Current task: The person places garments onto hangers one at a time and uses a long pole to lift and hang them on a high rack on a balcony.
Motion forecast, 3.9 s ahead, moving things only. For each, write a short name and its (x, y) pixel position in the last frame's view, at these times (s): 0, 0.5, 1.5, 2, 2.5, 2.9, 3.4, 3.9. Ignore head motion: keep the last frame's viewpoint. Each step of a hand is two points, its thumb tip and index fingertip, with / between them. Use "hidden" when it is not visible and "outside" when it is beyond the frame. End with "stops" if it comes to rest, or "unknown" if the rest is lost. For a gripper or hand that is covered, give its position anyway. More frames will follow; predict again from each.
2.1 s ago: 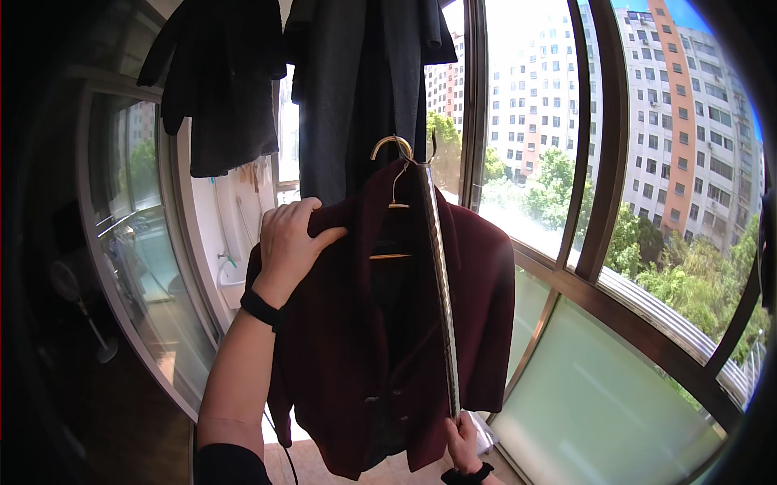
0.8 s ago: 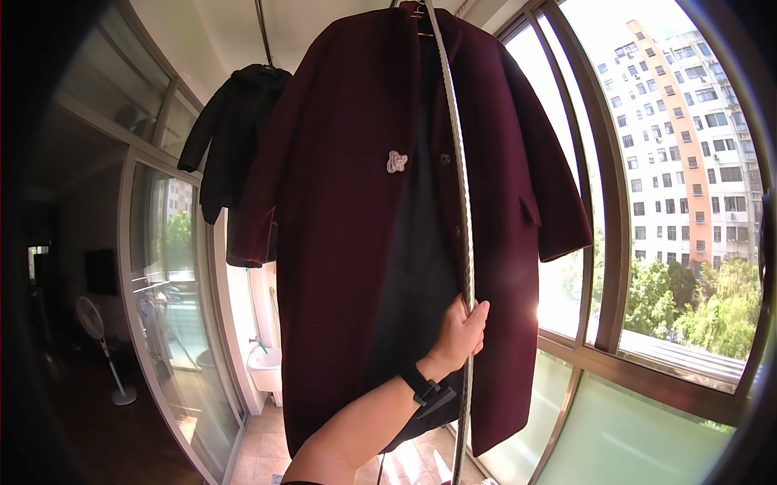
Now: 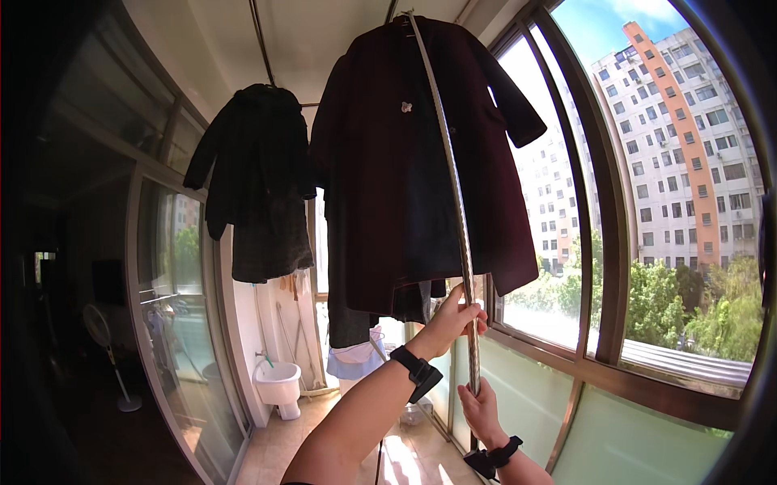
burgundy coat on a hanger: (422, 164) (412, 143) (392, 146) (406, 208) stops
long metal clothes pole: (464, 242) (454, 223) (454, 211) (486, 266) (591, 323) (662, 377) (667, 427) (666, 434)
left hand: (479, 303)/(480, 294) (465, 260)/(460, 239) (467, 242)/(453, 216) (494, 315)/(492, 317) (575, 441)/(572, 438) outside/(599, 477) outside outside
right hand: (459, 389)/(467, 395) (448, 344)/(457, 351) (458, 318)/(465, 319) (463, 435)/(467, 434) outside outside outside (627, 483)/outside

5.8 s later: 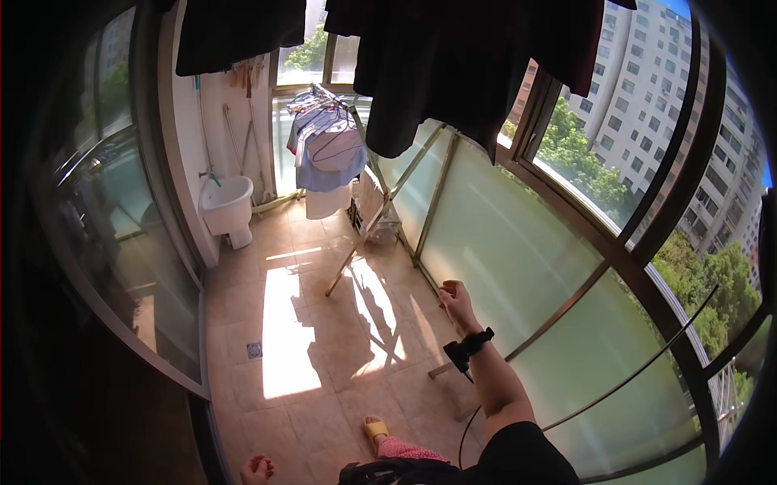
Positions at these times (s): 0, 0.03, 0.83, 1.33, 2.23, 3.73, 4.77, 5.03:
left hand: (263, 461)/(262, 457) (259, 457)/(258, 452) (381, 219)/(384, 211) (432, 146)/(446, 128) (445, 128)/(454, 116) (441, 135)/(448, 127) (370, 68)/(381, 70) (335, 67)/(330, 60)
right hand: (436, 298)/(439, 289) (434, 278)/(436, 271) (466, 133)/(450, 134) (465, 141)/(448, 146) (458, 134)/(461, 125) (453, 121)/(464, 107) (512, 106)/(487, 101) (513, 138)/(495, 115)

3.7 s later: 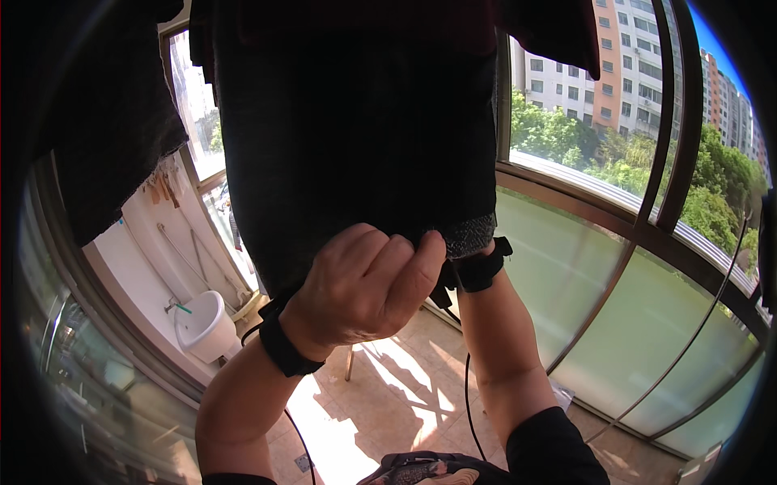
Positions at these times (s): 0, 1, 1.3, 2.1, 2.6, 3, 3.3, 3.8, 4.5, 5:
long dark gray coat: (358, 152) (339, 137) (354, 144) (370, 125) (470, 103) (597, 69) (564, 40) (561, 10) (550, 2) (554, 29)
left hand: (426, 252)/(434, 234) (243, 165)/(267, 154) (194, 189)/(193, 171) (397, 285)/(384, 261) (439, 285)/(417, 245) (501, 245)/(535, 255) (530, 229)/(547, 221) (575, 260)/(570, 266) (591, 281)/(596, 288) (554, 292)/(554, 275)
right hand: (421, 183)/(430, 152) (510, 121)/(463, 125) (523, 173)/(482, 144) (451, 258)/(436, 247) (691, 359)/(684, 313) unknown

